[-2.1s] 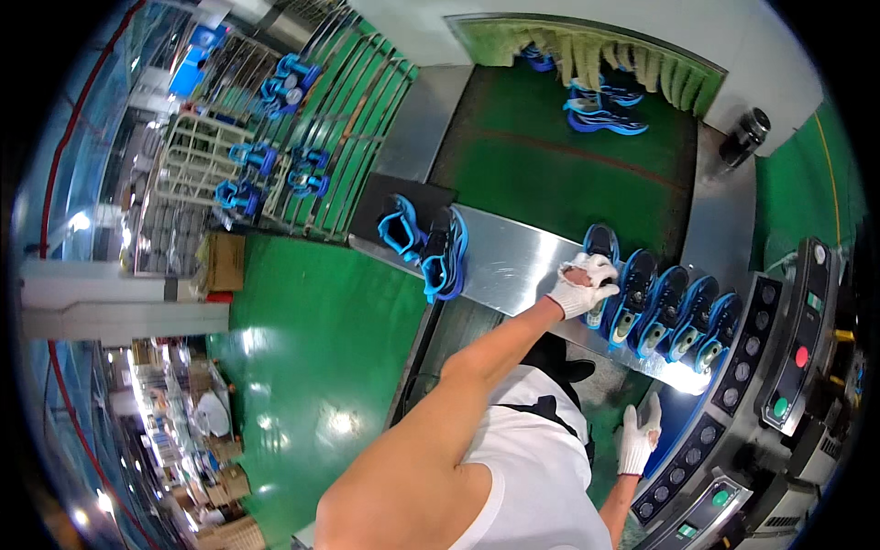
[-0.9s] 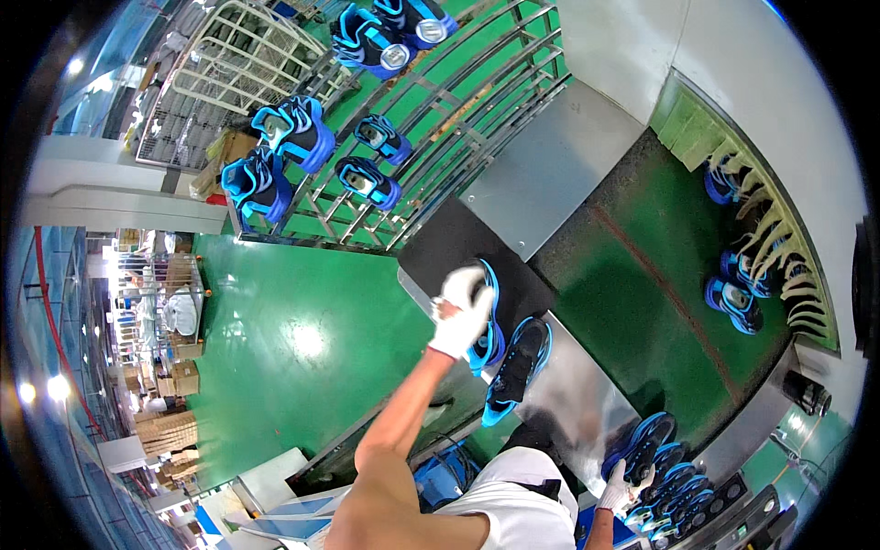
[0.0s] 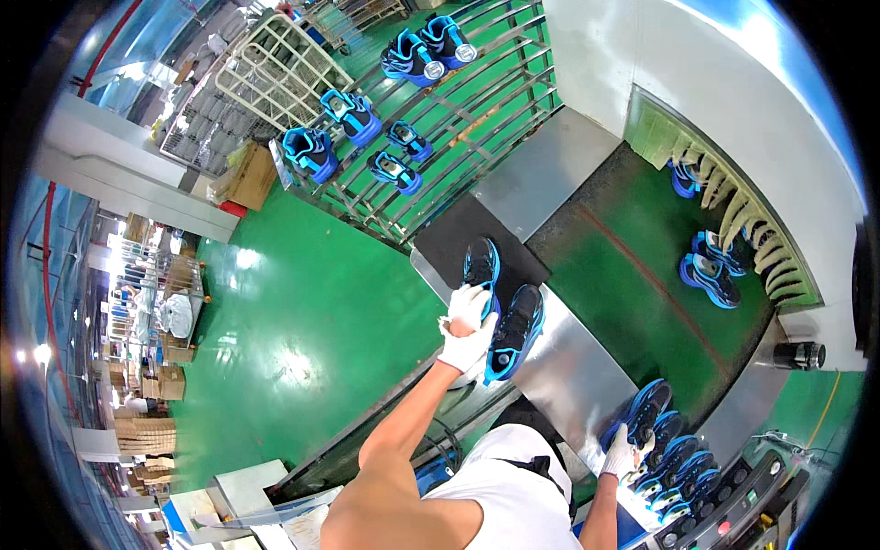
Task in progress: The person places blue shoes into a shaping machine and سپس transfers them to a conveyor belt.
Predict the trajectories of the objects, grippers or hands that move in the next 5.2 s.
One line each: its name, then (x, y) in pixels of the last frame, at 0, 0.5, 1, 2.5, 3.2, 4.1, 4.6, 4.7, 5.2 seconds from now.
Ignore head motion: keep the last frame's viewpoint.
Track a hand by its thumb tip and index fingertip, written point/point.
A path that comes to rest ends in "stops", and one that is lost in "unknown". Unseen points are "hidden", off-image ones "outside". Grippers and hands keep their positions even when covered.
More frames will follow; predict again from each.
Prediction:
black and blue sneaker with last: (638, 415) (640, 426) (630, 405) (632, 404) stops
black and blue sneaker with last: (659, 440) (659, 440) (659, 440) (648, 449) (650, 447) (645, 455) (634, 453) stops
black and blue sneaker: (311, 153) (333, 131) (320, 169) (600, 397) (600, 397) (600, 397) (600, 397) (600, 397) (602, 367)
left hand: (493, 314)/(487, 292) (332, 149)/(301, 128) (350, 209)/(322, 207) (647, 450)/(655, 444) (677, 441)/(675, 435) (626, 482)/(648, 466) (551, 415)/(554, 387) (568, 409)/(576, 381) (584, 380)/(604, 362)
right hand: (624, 428)/(649, 431) (623, 432)/(650, 435) (606, 417)/(627, 424) (503, 510)/(500, 510) (515, 514)/(509, 514) (514, 524)/(512, 525) (642, 485)/(660, 470) (642, 451)/(664, 436) (605, 412)/(641, 403)

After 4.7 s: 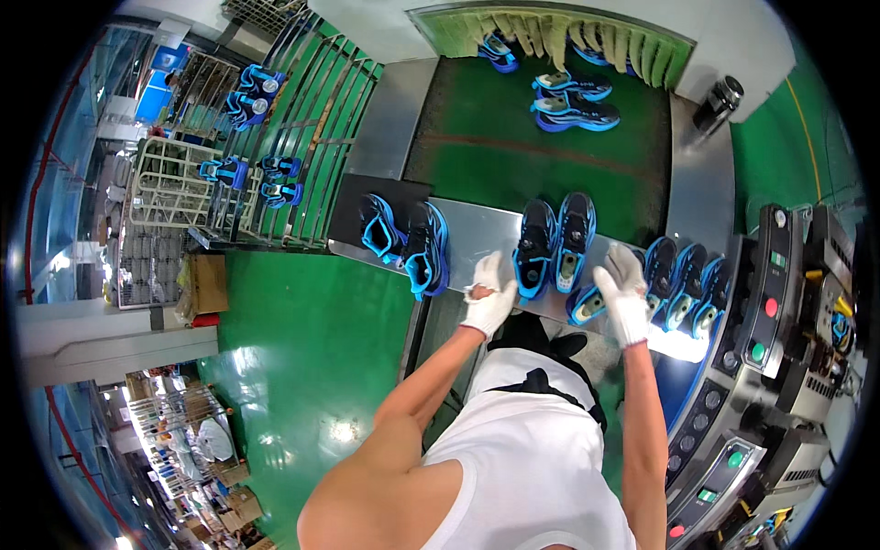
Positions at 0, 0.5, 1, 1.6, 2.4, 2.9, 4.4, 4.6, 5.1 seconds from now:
black and blue sneaker: (381, 228) (381, 228) (384, 227) (384, 235) (377, 218) (377, 218) (371, 227) (368, 222) (243, 225)
black and blue sneaker: (426, 249) (426, 249) (426, 249) (426, 249) (428, 251) (428, 248) (406, 217) (403, 212) (267, 195)
black and blue sneaker with last: (573, 241) (564, 241) (527, 232) stops
black and blue sneaker: (533, 247) (519, 231) (490, 229) stops
left hand: (512, 284)/(500, 255) (515, 254)/(518, 226) (387, 235)/(375, 213) (363, 225)/(364, 216) (406, 251)/(412, 240) (404, 235)/(411, 231) (435, 255)/(418, 240) (424, 252)/(411, 245) (301, 245)/(288, 251)
right hand: (601, 274)/(620, 250) (550, 267)/(584, 241) (562, 281)/(581, 252) (602, 320)/(620, 297) (600, 317)/(615, 291) (598, 321)/(613, 295) (621, 331)/(634, 307) (614, 320)/(627, 299) (609, 281)/(616, 255)

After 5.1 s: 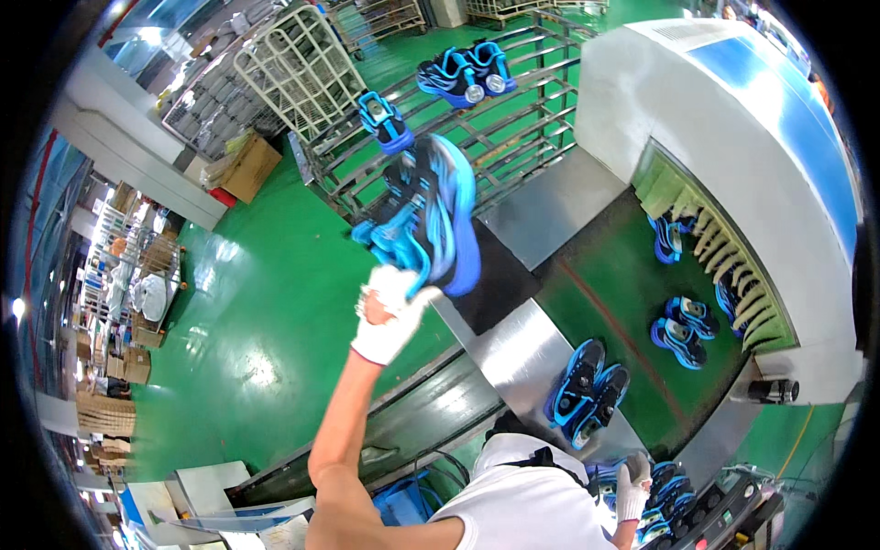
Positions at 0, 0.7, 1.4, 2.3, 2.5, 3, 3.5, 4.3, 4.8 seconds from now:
black and blue sneaker: (392, 223) (332, 130) (412, 182) stops
black and blue sneaker: (440, 213) (369, 124) (459, 163) stops
black and blue sneaker with last: (600, 404) (600, 404) (600, 404) (619, 431) (639, 438) stops
black and blue sneaker: (575, 384) (575, 384) (575, 384) (587, 379) (594, 388) stops
black and blue sneaker with last: (678, 342) (678, 342) (678, 342) (678, 342) (685, 354) (665, 383) outside outside outside
black and blue sneaker with last: hidden hidden outside outside outside outside outside hidden (712, 464)
left hand: (435, 293)/(414, 286) (368, 153)/(353, 143) (570, 408)/(586, 385) (599, 400)/(618, 378) (665, 360)/(685, 334) (663, 389)/(673, 359) outside unknown
right hand: (622, 471)/(639, 455) (635, 477)/(650, 466) (624, 501)/(647, 500) outside outside outside outside outside outside

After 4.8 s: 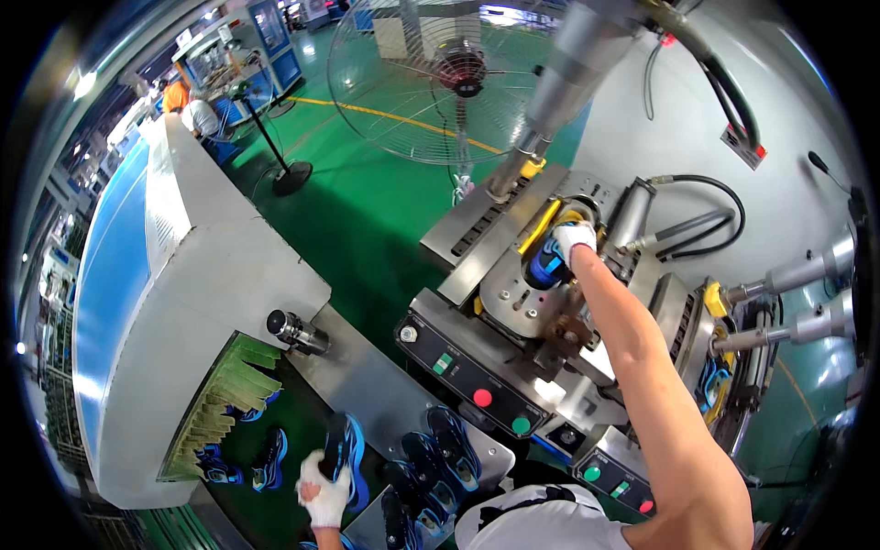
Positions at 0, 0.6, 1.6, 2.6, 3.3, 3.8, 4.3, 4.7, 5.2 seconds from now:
black and blue sneaker with last: (399, 522) (399, 522) (386, 535) hidden hidden hidden hidden hidden hidden
black and blue sneaker with last: (554, 256) (549, 232) (550, 218) stops
black and blue sneaker with last: (270, 459) (270, 459) (270, 459) (270, 459) (270, 459) (270, 459) (274, 473) (410, 516) outside
black and blue sneaker with last: (345, 461) (362, 521) (317, 533) outside hidden hidden hidden hidden hidden
left hand: (344, 474)/(320, 460) (380, 538)/(348, 534) (324, 544)/(304, 534) outside outside (309, 513)/(301, 508) (287, 487)/(272, 480) (402, 539)/(393, 509) (678, 413)/(689, 379)
right hand: (550, 232)/(554, 232) (535, 213)/(540, 206) (390, 538)/(390, 510) unknown

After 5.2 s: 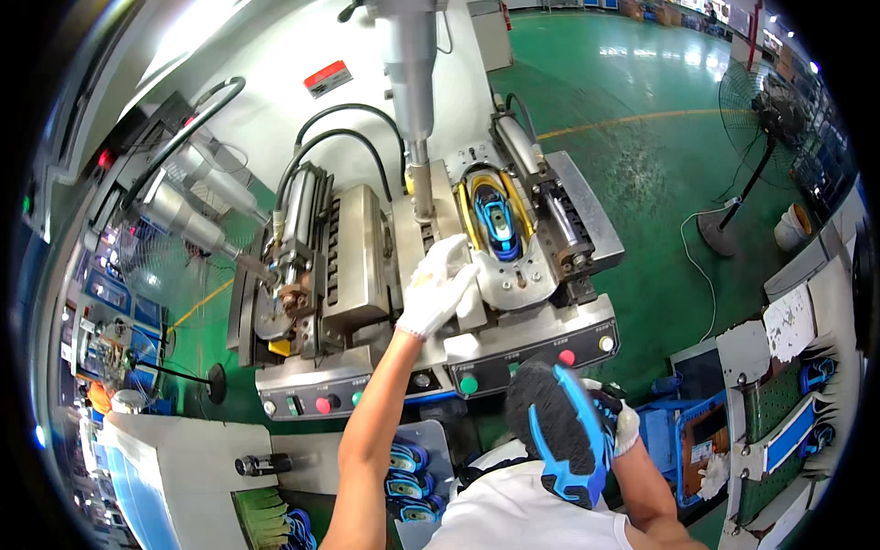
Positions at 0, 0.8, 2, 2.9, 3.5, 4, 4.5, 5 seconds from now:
black and blue sneaker with last: (561, 433) (600, 281) (496, 186) stops
black and blue sneaker with last: (496, 220) (503, 230) outside outside stops
black and blue sneaker with last: (297, 529) (297, 529) (297, 529) (297, 529) (313, 531) (332, 514) (295, 408) (426, 347)
left hand: (477, 272)/(462, 239) (455, 188)/(463, 192) (427, 548)/(417, 546) outside (310, 531)/(307, 532) (309, 502)/(318, 498) (346, 398)/(335, 382) (323, 293)/(303, 283)
right hand: (622, 425)/(576, 391) (617, 307)/(626, 281) (506, 356)/(473, 333) outside (433, 515)/(425, 488) (359, 535)/(345, 493) (360, 435)/(357, 420) (467, 382)/(458, 364)

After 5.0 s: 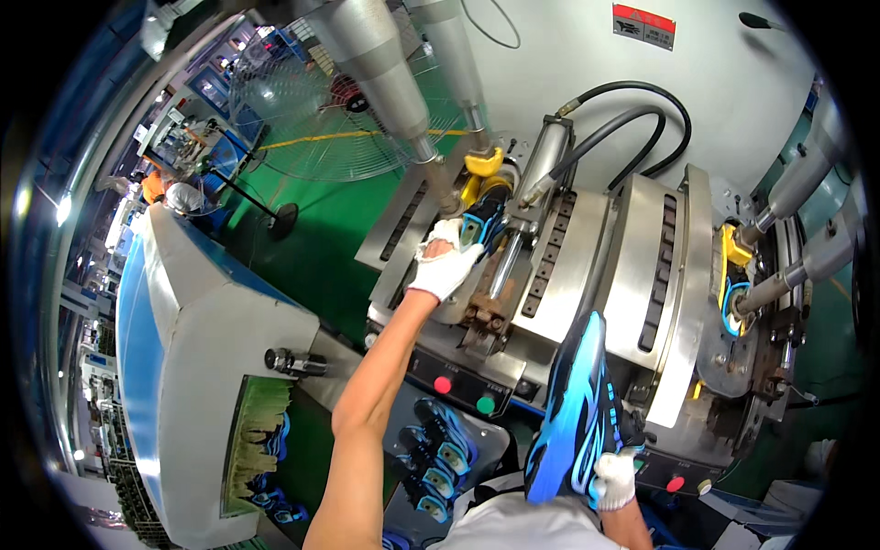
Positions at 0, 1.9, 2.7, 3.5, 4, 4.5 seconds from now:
black and blue sneaker with last: (481, 220) (392, 504) (404, 518) (399, 517) (400, 527) (402, 540)
black and blue sneaker with last: (575, 410) (505, 208) (442, 277) hidden hidden hidden
left hand: (480, 250)/(458, 219) (406, 515)/(397, 510) (396, 505)/(393, 507) (440, 534)/(406, 524) (433, 529)/(416, 518) (394, 540)/(381, 532)
right hand: (589, 470)/(581, 432) (490, 216)/(494, 209) (496, 450)/(489, 411) outside outside outside

